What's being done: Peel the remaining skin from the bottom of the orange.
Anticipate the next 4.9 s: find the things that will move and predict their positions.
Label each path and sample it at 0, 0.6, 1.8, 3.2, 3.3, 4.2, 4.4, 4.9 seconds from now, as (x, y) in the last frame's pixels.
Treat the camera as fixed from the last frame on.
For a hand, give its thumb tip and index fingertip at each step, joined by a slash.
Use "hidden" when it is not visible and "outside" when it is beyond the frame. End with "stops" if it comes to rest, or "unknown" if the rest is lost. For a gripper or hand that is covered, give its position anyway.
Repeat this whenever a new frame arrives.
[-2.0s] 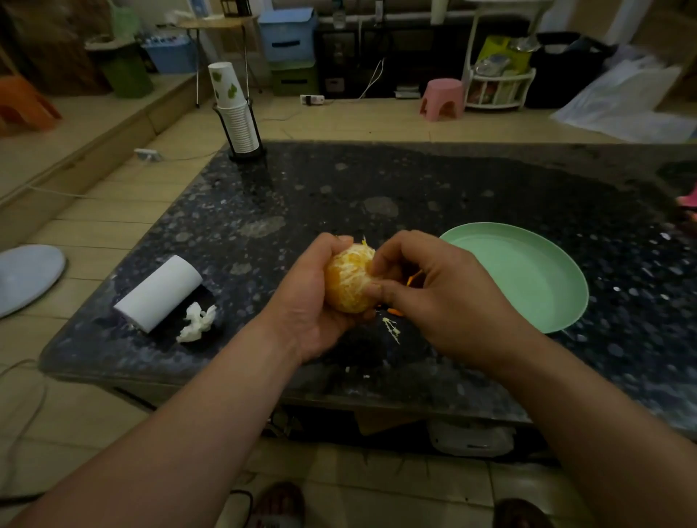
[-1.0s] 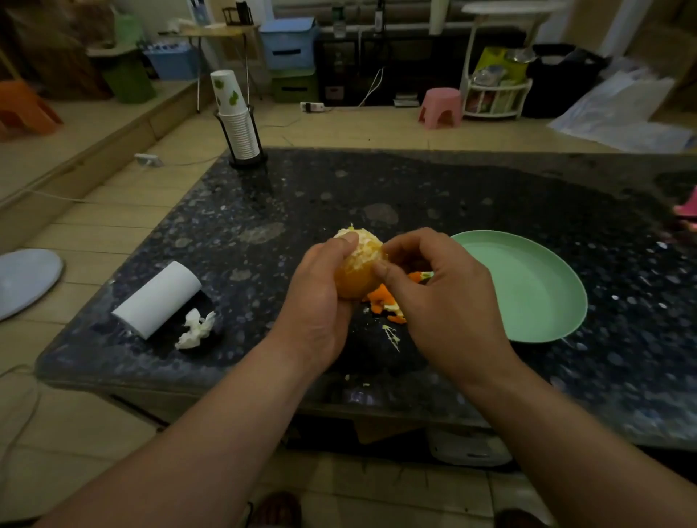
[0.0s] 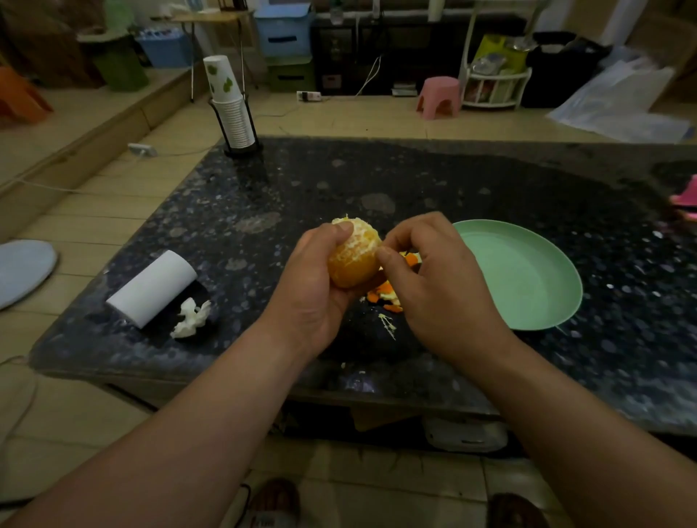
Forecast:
peeled orange: (353, 254) (333, 246) (352, 258) (353, 259) (355, 260) (322, 256) (315, 254) (305, 252)
left hand: (348, 226)/(350, 230) (325, 217)/(342, 227) (352, 224)/(359, 228) (361, 229)/(365, 229) (363, 231)/(367, 230) (308, 219)/(342, 234) (302, 224)/(338, 232) (289, 226)/(331, 232)
right hand: (382, 249)/(386, 255) (384, 266)/(390, 273) (380, 267)/(371, 291) (386, 275)/(384, 293) (387, 277)/(387, 294) (373, 277)/(374, 289) (374, 282)/(374, 293) (386, 303)/(387, 308)

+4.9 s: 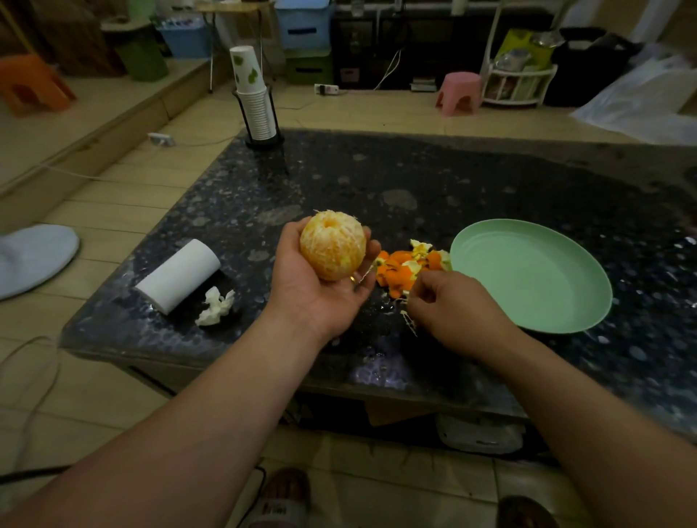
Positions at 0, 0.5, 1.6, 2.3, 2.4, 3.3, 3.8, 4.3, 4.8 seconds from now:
peeled orange: (332, 245) (349, 247) (372, 241) (371, 239) (372, 241) (372, 237) (378, 243) (370, 242) (343, 242)
left hand: (318, 219)/(359, 226) (330, 206)/(367, 230) (359, 206)/(378, 216) (357, 206)/(376, 213) (357, 206)/(375, 214) (358, 207)/(374, 207) (375, 215)/(381, 210) (356, 208)/(375, 218) (326, 215)/(357, 226)
right hand: (409, 299)/(411, 305) (417, 280)/(420, 285) (401, 251)/(398, 275) (400, 254)/(389, 278) (397, 256)/(388, 277) (397, 268)/(392, 279) (399, 276)/(394, 289) (398, 277)/(396, 282) (400, 284)/(396, 297)

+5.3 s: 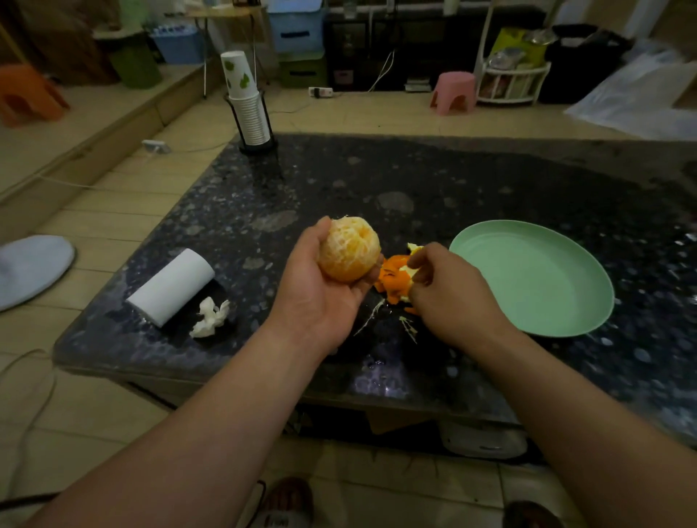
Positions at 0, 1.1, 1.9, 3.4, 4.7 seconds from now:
peeled orange: (350, 249) (369, 254) stops
left hand: (331, 222)/(351, 232) (357, 230)/(380, 235) stops
right hand: (415, 281)/(410, 269) (405, 271)/(396, 287) (398, 266)/(395, 287) (408, 273)/(407, 272) (399, 261)/(398, 276)

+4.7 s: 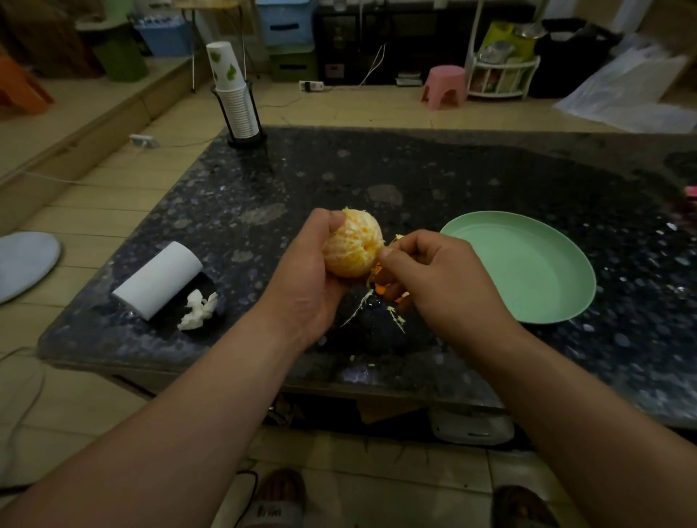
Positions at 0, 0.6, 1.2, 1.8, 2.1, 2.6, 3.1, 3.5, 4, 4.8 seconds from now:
peeled orange: (353, 244) (355, 244) (361, 247) (351, 246) (345, 244) (338, 245) (354, 247) (335, 245) (335, 252) (352, 244)
left hand: (342, 218)/(364, 221) (343, 217)/(364, 222) (355, 224)/(362, 222) (338, 219)/(362, 225) (330, 218)/(364, 232) (324, 219)/(357, 233) (350, 207)/(372, 230) (328, 205)/(354, 232) (325, 211)/(354, 240) (356, 206)/(354, 223)
right hand: (384, 251)/(383, 265) (392, 257)/(386, 268) (392, 264)/(391, 274) (396, 260)/(394, 270) (398, 258)/(398, 268) (394, 253)/(389, 259) (399, 252)/(396, 260) (404, 254)/(401, 264) (389, 276)/(400, 277) (367, 259)/(365, 276)

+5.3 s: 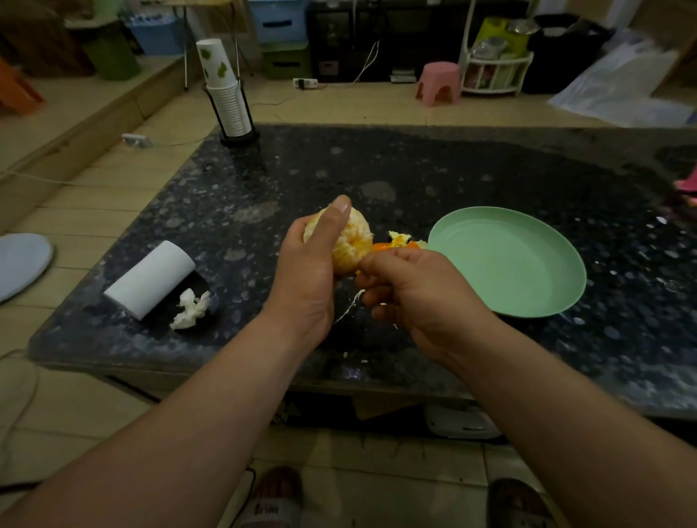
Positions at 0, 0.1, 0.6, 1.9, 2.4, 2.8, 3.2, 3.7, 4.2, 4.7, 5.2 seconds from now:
left hand: (343, 203)/(341, 216) (338, 200)/(339, 214) (340, 197)/(336, 211) (317, 198)/(358, 226) (322, 211)/(350, 220) (330, 219)/(366, 224) (330, 220)/(368, 224) (329, 218)/(366, 225) (330, 220)/(367, 225) (317, 213)/(361, 227) (333, 208)/(363, 221)
right hand: (361, 266)/(358, 274) (359, 261)/(355, 272) (358, 262)/(352, 273) (359, 257)/(362, 260) (373, 241)/(378, 242) (378, 233)/(383, 249) (387, 242)/(385, 253) (381, 235)/(383, 253) (388, 243)/(385, 252) (379, 238)/(380, 233) (380, 245)/(381, 235)

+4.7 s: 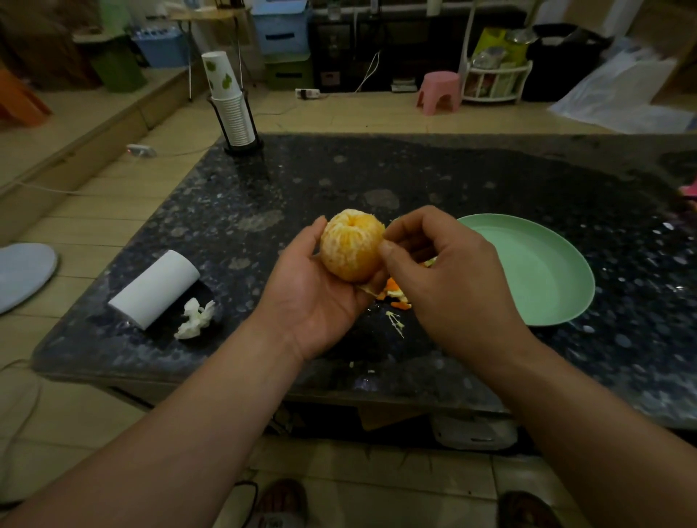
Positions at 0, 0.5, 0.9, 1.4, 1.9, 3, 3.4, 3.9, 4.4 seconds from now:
left hand: (323, 222)/(366, 235) (339, 217)/(369, 229) (350, 221)/(375, 232) (334, 213)/(365, 229) (341, 214)/(370, 228) (351, 230)/(373, 231) (347, 226)/(363, 229) (325, 212)/(361, 229) (342, 228)/(363, 232)
right hand: (385, 247)/(387, 241) (387, 254)/(388, 244) (386, 254)/(388, 256) (383, 255)/(386, 251) (382, 258)/(384, 262) (387, 253)/(386, 255) (384, 255)/(385, 262) (379, 260)/(380, 268) (398, 266)/(400, 262)

